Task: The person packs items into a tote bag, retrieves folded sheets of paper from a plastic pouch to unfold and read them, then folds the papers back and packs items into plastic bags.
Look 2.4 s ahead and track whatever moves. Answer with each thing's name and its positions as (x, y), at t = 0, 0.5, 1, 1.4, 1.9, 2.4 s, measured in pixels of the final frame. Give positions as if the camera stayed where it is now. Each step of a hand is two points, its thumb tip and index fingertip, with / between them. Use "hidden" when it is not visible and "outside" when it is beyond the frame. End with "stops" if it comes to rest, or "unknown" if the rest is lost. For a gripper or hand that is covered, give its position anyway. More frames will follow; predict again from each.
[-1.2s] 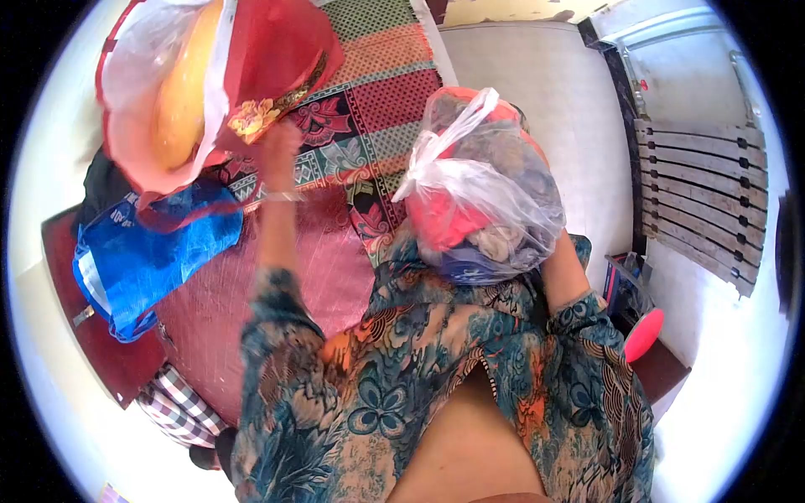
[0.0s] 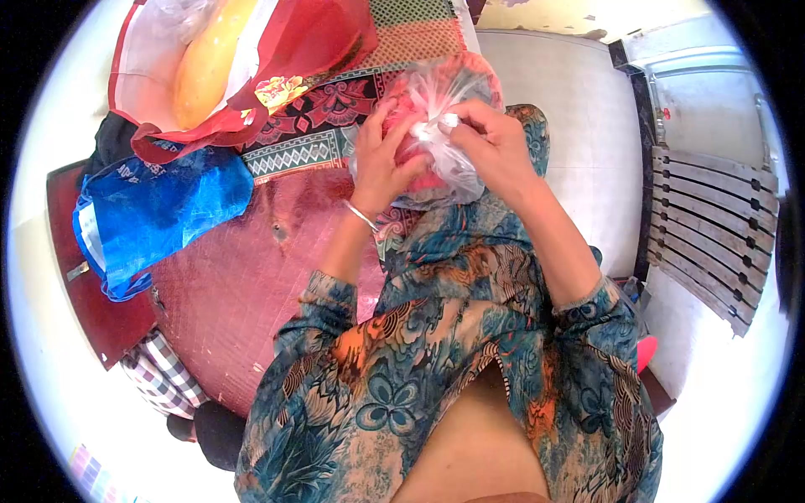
clear plastic bag of clothes: (425, 133) (433, 127) (409, 122) (411, 122) (385, 141) (349, 137)
left hand: (421, 154)/(415, 114) (393, 126)/(405, 120) (310, 120)/(312, 108) (431, 137)/(435, 115) (386, 230)/(369, 216) (357, 217)/(337, 198)
right hand: (446, 130)/(443, 117) (468, 114)/(465, 73) (497, 94)/(498, 85) (510, 99)/(502, 105) (446, 201)/(447, 194) (433, 204)/(431, 192)

